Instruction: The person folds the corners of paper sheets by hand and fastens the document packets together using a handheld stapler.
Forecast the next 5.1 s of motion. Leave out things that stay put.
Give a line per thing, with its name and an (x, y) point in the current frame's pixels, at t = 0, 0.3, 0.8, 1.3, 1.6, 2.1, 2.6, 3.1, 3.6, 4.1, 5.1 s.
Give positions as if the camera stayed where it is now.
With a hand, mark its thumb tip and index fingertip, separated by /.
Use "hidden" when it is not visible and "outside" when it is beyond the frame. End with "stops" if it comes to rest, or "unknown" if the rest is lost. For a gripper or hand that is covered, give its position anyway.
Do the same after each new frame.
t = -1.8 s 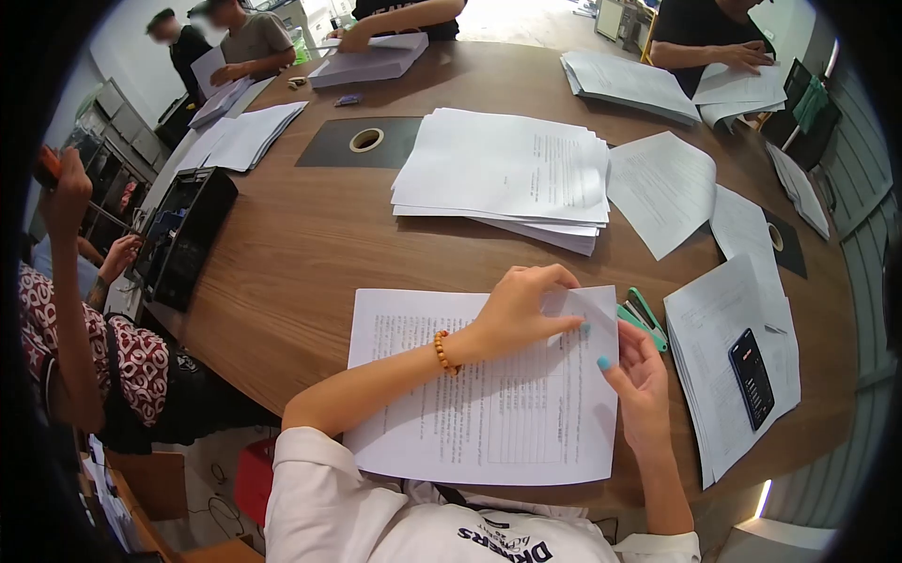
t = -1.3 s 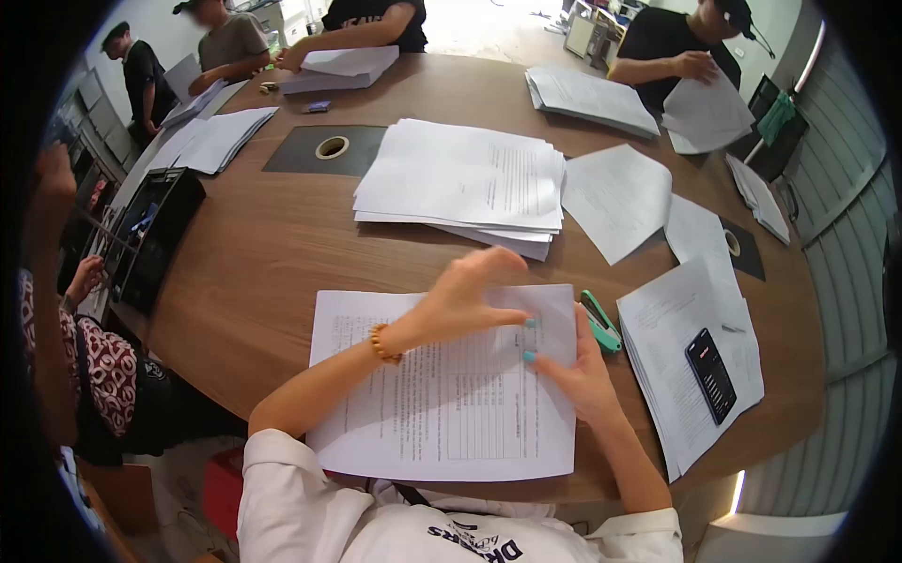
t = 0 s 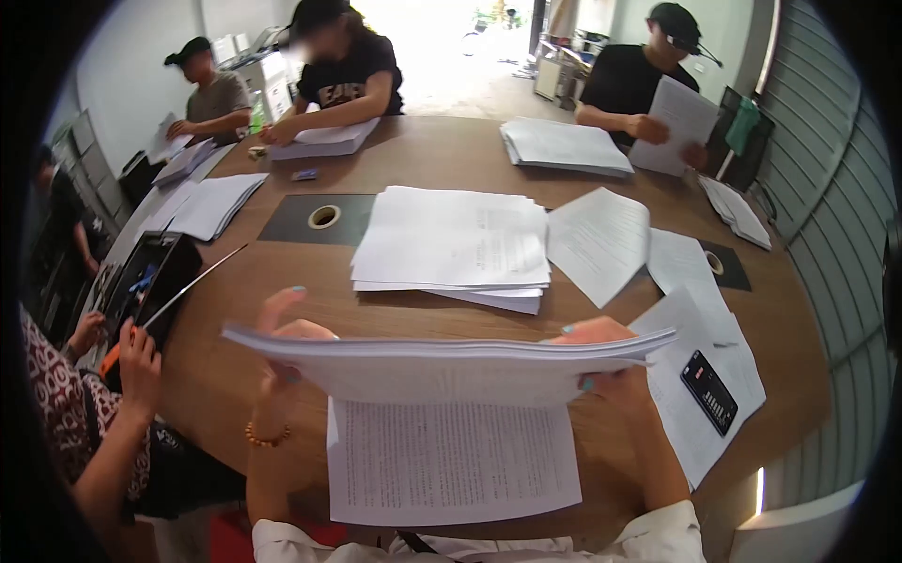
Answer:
thick stack of printed sheets: (451, 369) (454, 339) (468, 340) (474, 333) (472, 336) (475, 349) (446, 363) (451, 424) (472, 435) (485, 440) (464, 429)
left hand: (295, 376)/(304, 311) (281, 324)/(271, 303) (276, 329)/(258, 303) (251, 331)/(229, 291) (239, 341)/(228, 309) (228, 340)/(203, 313) (255, 351)/(232, 328) (347, 372)/(349, 373) (341, 396)/(338, 389) (520, 350)/(522, 338) (281, 328)/(323, 304)
right hand: (565, 382)/(567, 335) (567, 349)/(564, 330) (625, 324)/(601, 291) (620, 311)/(607, 288) (625, 319)/(618, 302) (635, 318)/(626, 301) (600, 327)/(610, 291) (542, 336)/(533, 334) (548, 368)/(555, 359) (524, 513)/(516, 494) (592, 310)/(558, 291)

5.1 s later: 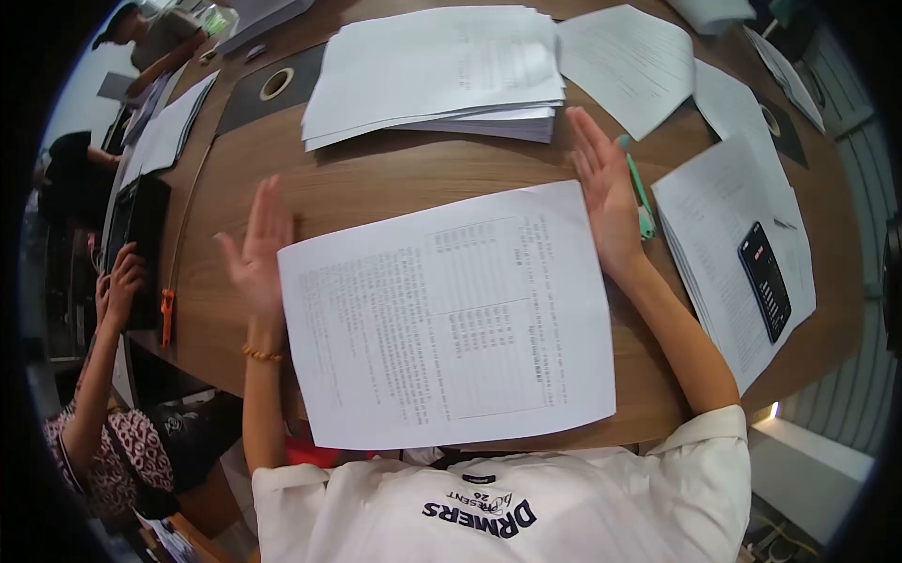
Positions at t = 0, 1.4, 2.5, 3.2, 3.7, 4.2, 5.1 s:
thick stack of printed sheets: (448, 317) (494, 311) (561, 290) (550, 297) (560, 292) (573, 297) (469, 326)
left hand: (216, 233)/(266, 183) (581, 215)/(587, 184) (566, 218)/(576, 192) (567, 211)/(580, 187) (567, 212)/(579, 188) (565, 212)/(579, 187) (559, 225)/(583, 187)
right hand: (629, 140)/(575, 112) (620, 193)/(602, 165) (608, 269)/(619, 206) (604, 270)/(619, 207) (606, 265)/(622, 203) (622, 244)/(634, 189) (602, 275)/(606, 212)

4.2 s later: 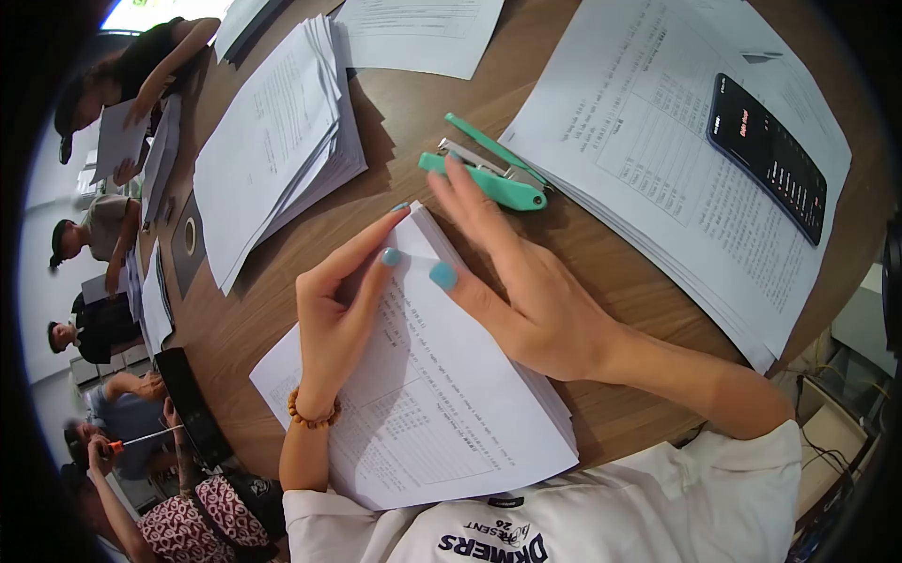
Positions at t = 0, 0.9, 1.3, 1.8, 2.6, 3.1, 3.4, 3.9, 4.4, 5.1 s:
thick stack of printed sheets: (416, 376) (359, 415) (366, 407) (356, 411) (363, 401) (356, 403) stops
left hand: (390, 258)/(395, 214) (394, 277)/(391, 217) (401, 270)/(395, 224) (399, 275)/(393, 234) (384, 280)/(378, 262) (382, 283)/(375, 264) (385, 280)/(370, 248) (385, 285)/(370, 286) (382, 287)/(360, 274) (380, 291)/(363, 288)
right hand: (441, 287)/(453, 173) (475, 305)/(435, 228) (478, 299)/(446, 218) (458, 304)/(410, 232) (447, 312)/(400, 261) (440, 312)/(401, 250) (441, 310)/(400, 260) (440, 275)/(408, 247) (439, 281)/(398, 260) (447, 275)/(416, 236)

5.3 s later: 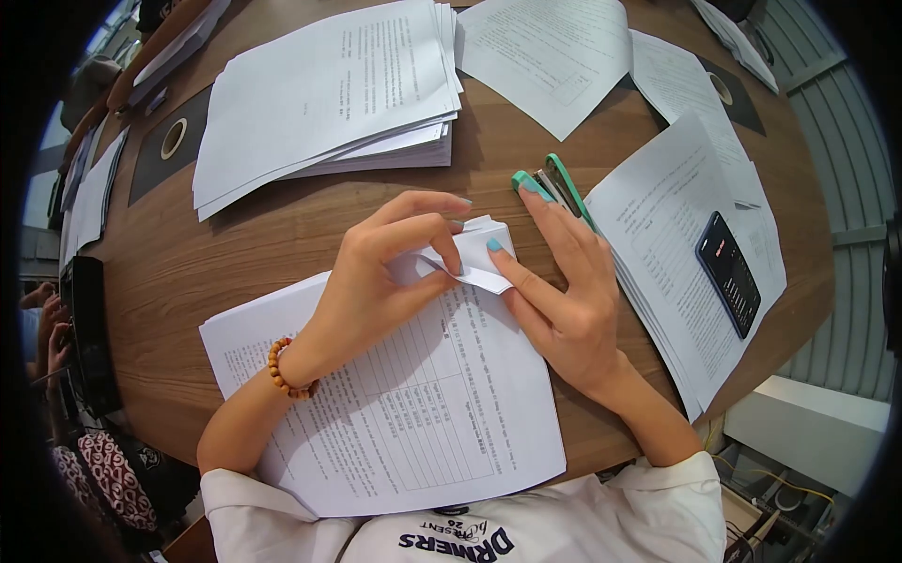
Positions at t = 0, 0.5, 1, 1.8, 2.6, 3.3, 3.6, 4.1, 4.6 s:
thin packet of printed sheets: hidden hidden hidden hidden hidden hidden (397, 368) (390, 375) (369, 441)
left hand: (449, 282)/(442, 275) (452, 279)/(441, 272) (449, 280)/(436, 262) (446, 281)/(440, 257) (449, 275)/(440, 262) (450, 275)/(442, 261) (442, 278)/(436, 282) (383, 339)/(370, 288) (324, 409)/(309, 410)
right hand: (509, 287)/(505, 257) (508, 287)/(506, 254) (510, 287)/(505, 260) (512, 287)/(494, 255) (513, 290)/(496, 250) (510, 293)/(494, 255) (516, 312)/(511, 289) (514, 408)/(506, 401) (495, 522)/(487, 516)

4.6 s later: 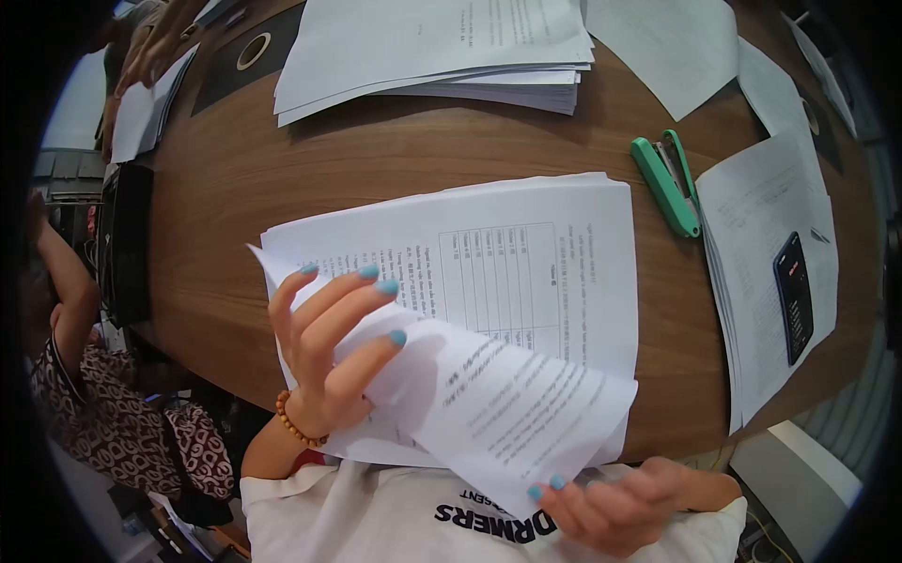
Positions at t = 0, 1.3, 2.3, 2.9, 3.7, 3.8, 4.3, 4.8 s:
green stapler: (667, 184) (671, 181) (681, 235) (732, 179) (666, 198) (664, 193) (660, 190) (710, 173)
thin packet of printed sheets: (451, 387) (477, 329) (460, 330) (457, 331) stops
left hand: (400, 343)/(391, 340) (576, 194)/(611, 161) (578, 188)/(602, 156) (580, 185)/(599, 163) (574, 198)/(608, 169) (577, 199)/(610, 166) (573, 197)/(606, 164) (576, 182)/(612, 138)
right hand: (562, 497)/(556, 488) (659, 216)/(668, 180) (697, 239)/(686, 204) (749, 200)/(729, 151) (635, 235)/(665, 206) (644, 230)/(656, 193) (634, 219)/(665, 198) (694, 205)/(691, 190)

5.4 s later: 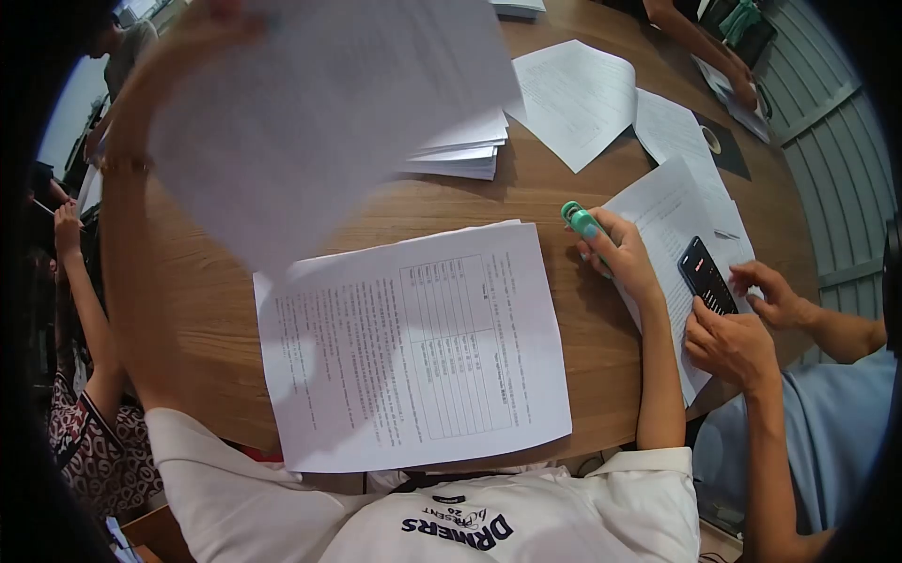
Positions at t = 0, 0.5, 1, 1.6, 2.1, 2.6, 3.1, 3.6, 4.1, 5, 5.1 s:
thin packet of printed sheets: (324, 113) (386, 101) (387, 104) (404, 116) stops
left hand: (287, 107)/(296, 87) (381, 138)/(401, 127) (394, 145)/(408, 126) (488, 251)/(501, 222) (487, 254)/(502, 221) (484, 250)/(500, 219) (483, 250)/(499, 219) (482, 251)/(500, 219) (476, 255)/(504, 223) (478, 254)/(490, 244) (481, 251)/(493, 238)
right hand: (579, 229)/(572, 229) (576, 232)/(570, 235) (555, 233)/(575, 218) (555, 288)/(575, 244) (562, 258)/(536, 230) (558, 256)/(535, 227) (563, 248)/(534, 224) (547, 265)/(547, 222) (524, 286)/(539, 232) (526, 292)/(529, 244) (524, 293)/(524, 246)

